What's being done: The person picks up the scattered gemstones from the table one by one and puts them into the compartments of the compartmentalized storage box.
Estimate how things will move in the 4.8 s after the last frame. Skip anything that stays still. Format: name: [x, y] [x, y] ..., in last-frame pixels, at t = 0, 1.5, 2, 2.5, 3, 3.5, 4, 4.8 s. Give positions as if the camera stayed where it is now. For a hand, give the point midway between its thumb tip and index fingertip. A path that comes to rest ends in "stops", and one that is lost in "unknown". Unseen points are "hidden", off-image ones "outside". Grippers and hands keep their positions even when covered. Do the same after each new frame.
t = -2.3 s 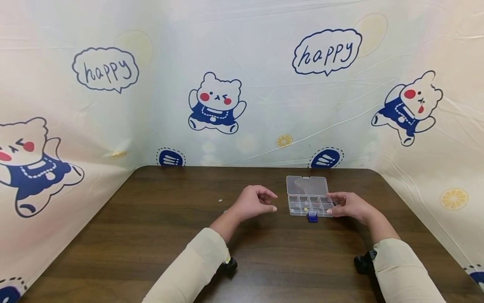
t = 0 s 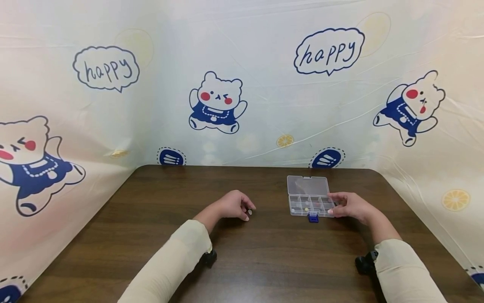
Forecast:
small pale gemstone: [250, 212] [252, 214] [257, 211] [260, 207] [268, 205] [276, 203] [282, 202] [290, 201]
left hand: [244, 216] [244, 216] [249, 213] [254, 210] [262, 207] [269, 206] [275, 205] [284, 204]

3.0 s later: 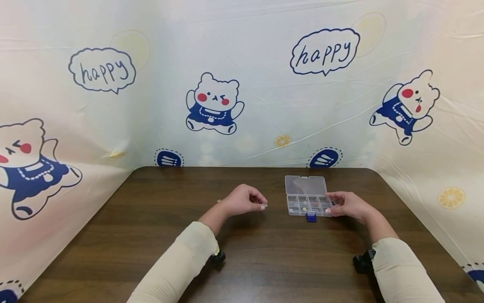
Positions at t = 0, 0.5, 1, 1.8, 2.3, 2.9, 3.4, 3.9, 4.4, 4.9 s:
small pale gemstone: [265, 205] [273, 204] [279, 203] [287, 202] [293, 201] [300, 203] [305, 204] [312, 205] [313, 202] [315, 201]
left hand: [259, 207] [266, 207] [272, 205] [281, 204] [287, 204] [292, 205] [299, 206] [305, 207] [307, 204] [307, 203]

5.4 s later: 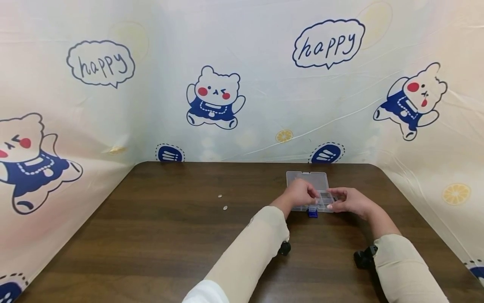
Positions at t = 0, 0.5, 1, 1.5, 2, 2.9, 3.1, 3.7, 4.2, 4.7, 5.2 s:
left hand: [311, 201] [312, 201] [308, 200] [303, 200] [299, 201] [293, 204] [291, 204] [284, 205] [276, 206] [269, 206] [263, 206]

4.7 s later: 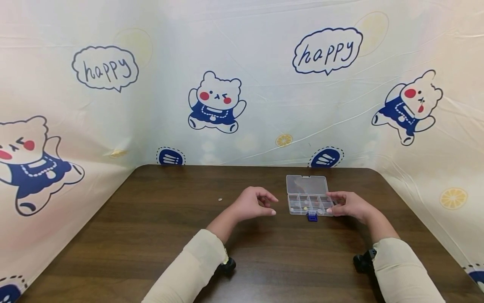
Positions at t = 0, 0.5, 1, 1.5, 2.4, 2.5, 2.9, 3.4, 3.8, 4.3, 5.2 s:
left hand: [270, 209] [263, 209] [256, 209] [245, 208] [225, 208] [224, 207] [220, 207] [219, 213] [219, 214] [219, 216] [224, 213]

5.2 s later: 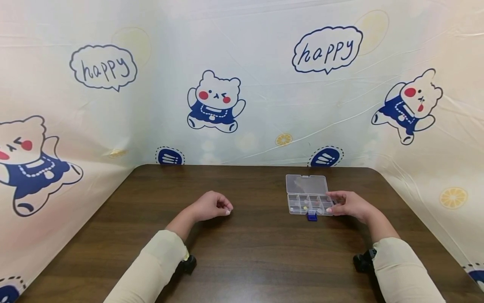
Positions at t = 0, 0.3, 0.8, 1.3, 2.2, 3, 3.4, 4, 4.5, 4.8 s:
small white oval gemstone: [229, 211] [233, 209] [240, 206] [251, 208] [276, 208] [294, 206] [302, 205] [308, 202] [319, 200] [324, 198]
left hand: [223, 213] [226, 211] [234, 208] [244, 210] [268, 210] [289, 208] [295, 207] [302, 204] [312, 201] [318, 199]

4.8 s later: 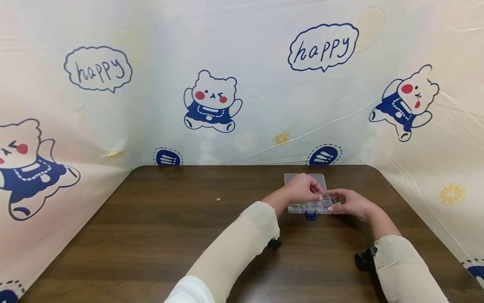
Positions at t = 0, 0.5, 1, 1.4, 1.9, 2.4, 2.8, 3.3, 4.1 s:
left hand: [316, 198] [319, 195] [316, 194] [315, 194] [310, 198] [300, 197] [298, 197] [292, 197] [280, 198]

